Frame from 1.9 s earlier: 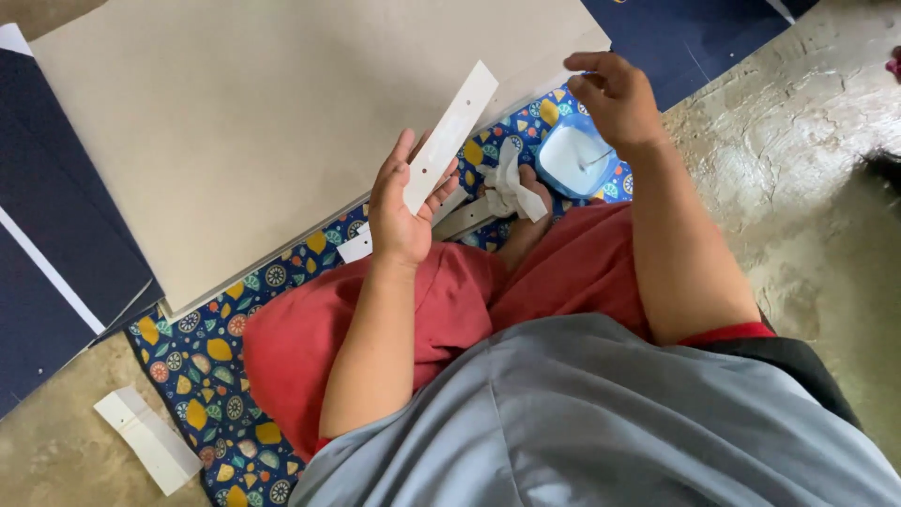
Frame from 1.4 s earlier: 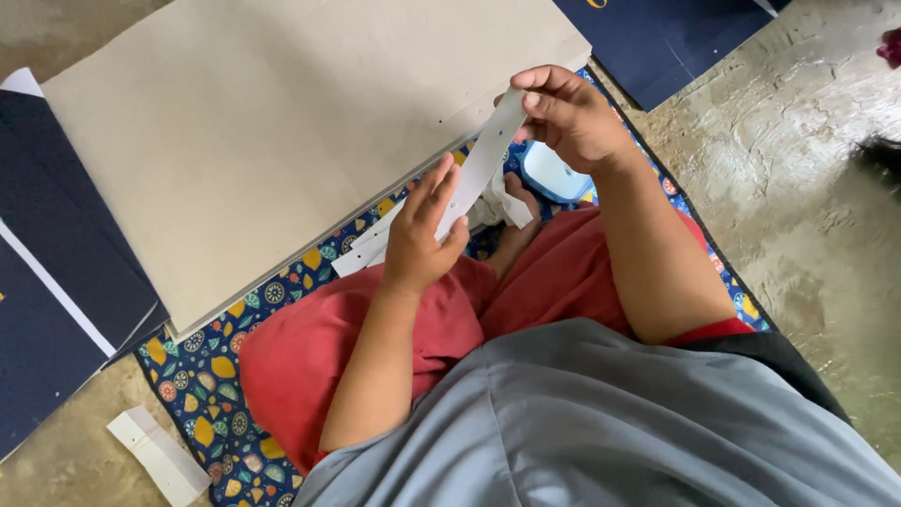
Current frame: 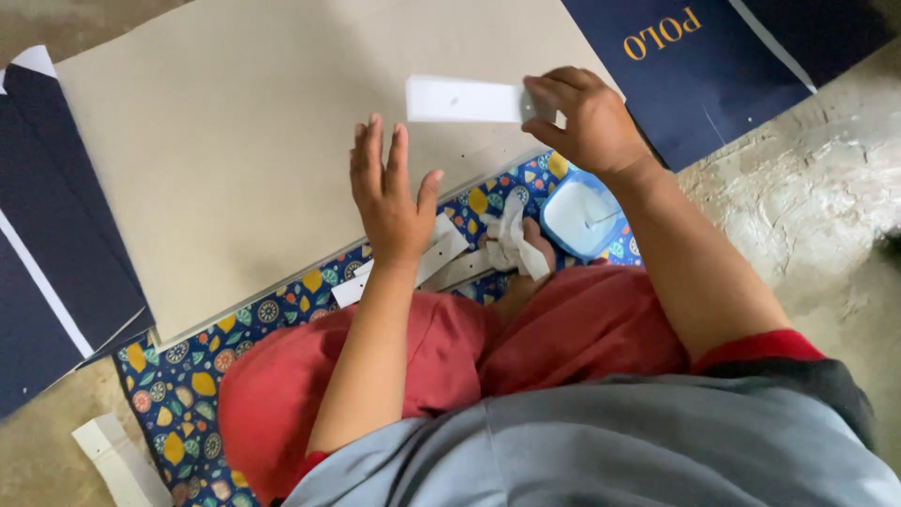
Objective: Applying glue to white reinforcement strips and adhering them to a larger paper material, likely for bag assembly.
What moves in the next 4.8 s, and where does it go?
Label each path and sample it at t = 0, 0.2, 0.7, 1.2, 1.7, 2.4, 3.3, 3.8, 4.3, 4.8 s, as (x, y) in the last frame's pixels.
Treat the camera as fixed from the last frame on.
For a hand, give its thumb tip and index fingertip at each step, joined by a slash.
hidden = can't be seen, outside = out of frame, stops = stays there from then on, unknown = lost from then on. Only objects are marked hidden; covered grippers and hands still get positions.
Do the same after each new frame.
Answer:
white reinforcement strip with two holes: (479, 101) (568, 18) (485, 52) (509, 40) (517, 43) (522, 42) (511, 44) (491, 59) (488, 107) (482, 127)
large beige paper sheet: (317, 127) (317, 127) (317, 127) (317, 127) (329, 111) (337, 102) (337, 91) (343, 97) (341, 96) (344, 83)
left hand: (440, 168)/(402, 129) (455, 175)/(446, 125) (453, 164)/(443, 123) (441, 158)/(440, 121) (442, 152)/(443, 130) (441, 141)/(442, 134) (452, 151)/(450, 145) (457, 160)/(454, 160) (454, 166)/(452, 162) (449, 161)/(452, 159)
right hand: (532, 124)/(532, 77) (567, 86)/(576, 59) (507, 98)/(516, 82) (518, 91)/(521, 78) (521, 89)/(526, 71) (522, 84)/(529, 64) (528, 95)/(534, 72) (514, 104)/(516, 77) (524, 125)/(516, 96) (523, 134)/(509, 106)

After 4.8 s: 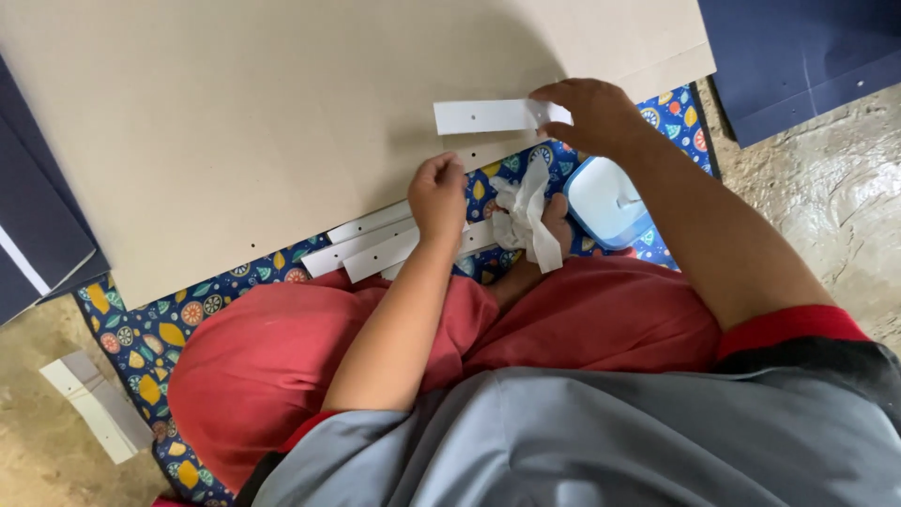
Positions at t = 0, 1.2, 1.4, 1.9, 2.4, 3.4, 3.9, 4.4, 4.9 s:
white reinforcement strip with two holes: (501, 115) (500, 136) (501, 140) (500, 145) (493, 127) (503, 145) stops
left hand: (455, 165)/(460, 158) (462, 169)/(454, 134) (467, 177)/(456, 136) (470, 189)/(458, 142) (462, 158)/(447, 127) (469, 174)/(460, 149) (466, 172)/(459, 148) stops
right hand: (549, 132)/(538, 93) (549, 139)/(539, 102) (552, 138)/(539, 105) (550, 151)/(541, 117) (546, 121)/(534, 90) (554, 143)/(542, 112) stops

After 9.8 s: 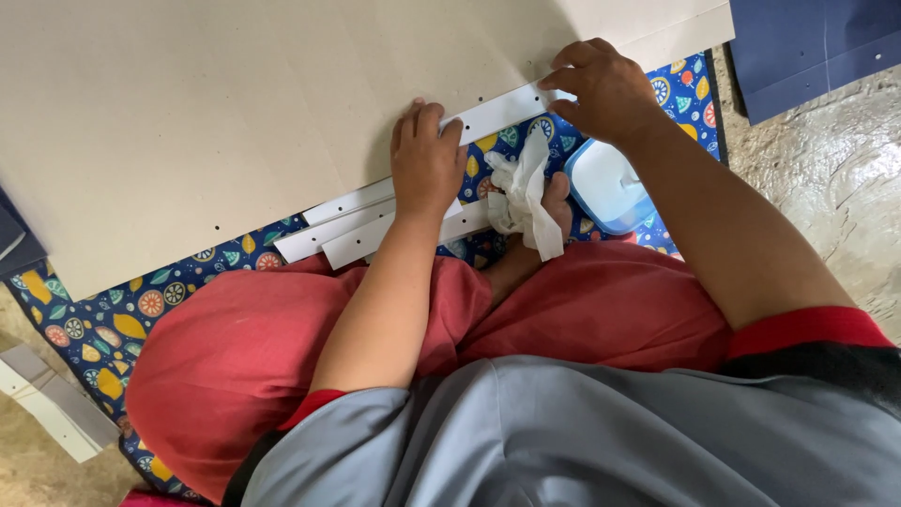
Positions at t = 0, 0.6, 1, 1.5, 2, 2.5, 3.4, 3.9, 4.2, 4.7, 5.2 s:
white reinforcement strip with two holes: (500, 113) (501, 114) (498, 113) (494, 103) (499, 101) (493, 104) (482, 101) (493, 103) (492, 106) stops
large beige paper sheet: (300, 92) (300, 92) (300, 92) (295, 94) (293, 88) (275, 89) stops
left hand: (459, 145)/(455, 128) (461, 143)/(456, 127) (464, 142)/(458, 126) (461, 134)/(455, 120) (460, 129)/(452, 112) (454, 138)/(452, 113) (455, 134)/(458, 104) (457, 156)/(466, 113) (450, 161)/(453, 115) stops
right hand: (555, 103)/(544, 83) (550, 114)/(543, 81) (551, 111)/(546, 84) (559, 94)/(540, 75) (536, 105)/(545, 75) (532, 122)/(503, 84) (541, 127)/(503, 78) (505, 150)/(481, 100) (503, 167)/(469, 107) (510, 165)/(484, 99) (514, 162)/(480, 102)

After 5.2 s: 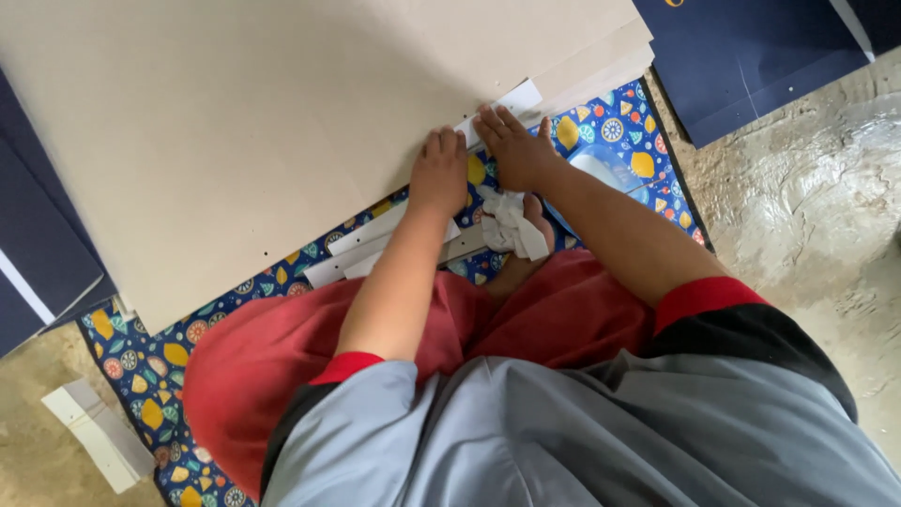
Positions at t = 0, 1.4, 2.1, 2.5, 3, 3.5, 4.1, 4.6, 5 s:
white reinforcement strip with two holes: (493, 117) (486, 164) stops
white reinforcement strip with two holes: (387, 255) (412, 245) (432, 237) (433, 243) (450, 194) (545, 176) (517, 169) stops
thin glue applicator: (638, 187) (638, 187) (638, 187) (638, 187) (638, 187) (638, 187) (572, 196) (559, 198) (566, 201)
crumpled white cloth: (510, 225) (495, 242) (511, 257) stops
left hand: (457, 167)/(458, 133) (430, 244)/(435, 232) (442, 261)/(436, 228) (436, 238)/(432, 234) (413, 185)/(410, 178) (512, 204)/(512, 171) (487, 193)/(498, 166) (482, 195)/(489, 169) (478, 198)/(485, 169)
right hand: (510, 167)/(477, 121) (493, 227)/(485, 209) (459, 245)/(453, 213) (459, 249)/(457, 216) (465, 231)/(467, 208) (622, 177)/(617, 146) (598, 193)/(600, 189) (581, 202)/(583, 198) (590, 196)/(588, 198)

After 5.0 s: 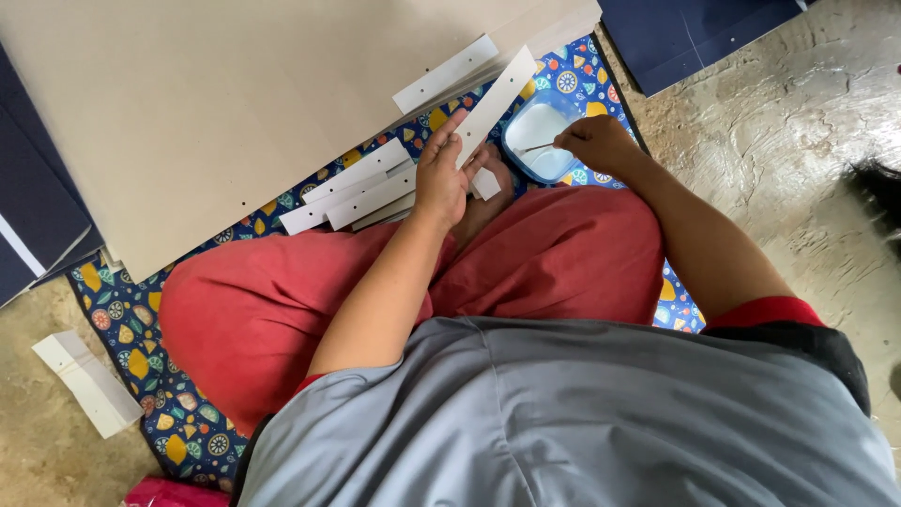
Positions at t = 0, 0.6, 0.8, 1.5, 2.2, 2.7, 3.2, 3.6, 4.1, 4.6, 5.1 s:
white reinforcement strip with two holes: (491, 107) (520, 97) (523, 101) (511, 113) (503, 113) (503, 119) (501, 117) (471, 125) (318, 172) (245, 186) (265, 181)
thin glue applicator: (541, 146) (540, 119) (541, 118) (559, 109) (538, 130) (555, 102) (594, 114) (591, 131) stops
left hand: (454, 135)/(460, 107) (466, 134)/(474, 96) (463, 136)/(474, 99) (461, 143)/(476, 107) (453, 143)/(466, 107) (453, 143)/(466, 110) (443, 143)/(450, 110) (419, 142)/(424, 110) (263, 196)/(266, 174) (195, 216)/(192, 200) (244, 214)/(208, 204)
right hand: (562, 140)/(562, 145) (572, 114)/(569, 123) (568, 113)/(566, 119) (574, 110)/(577, 118) (559, 129)/(567, 138) (581, 105)/(584, 116) (621, 112)/(628, 121) (616, 118)/(619, 90) (388, 162)/(375, 145) (304, 140)/(292, 141) (315, 167)/(293, 143)

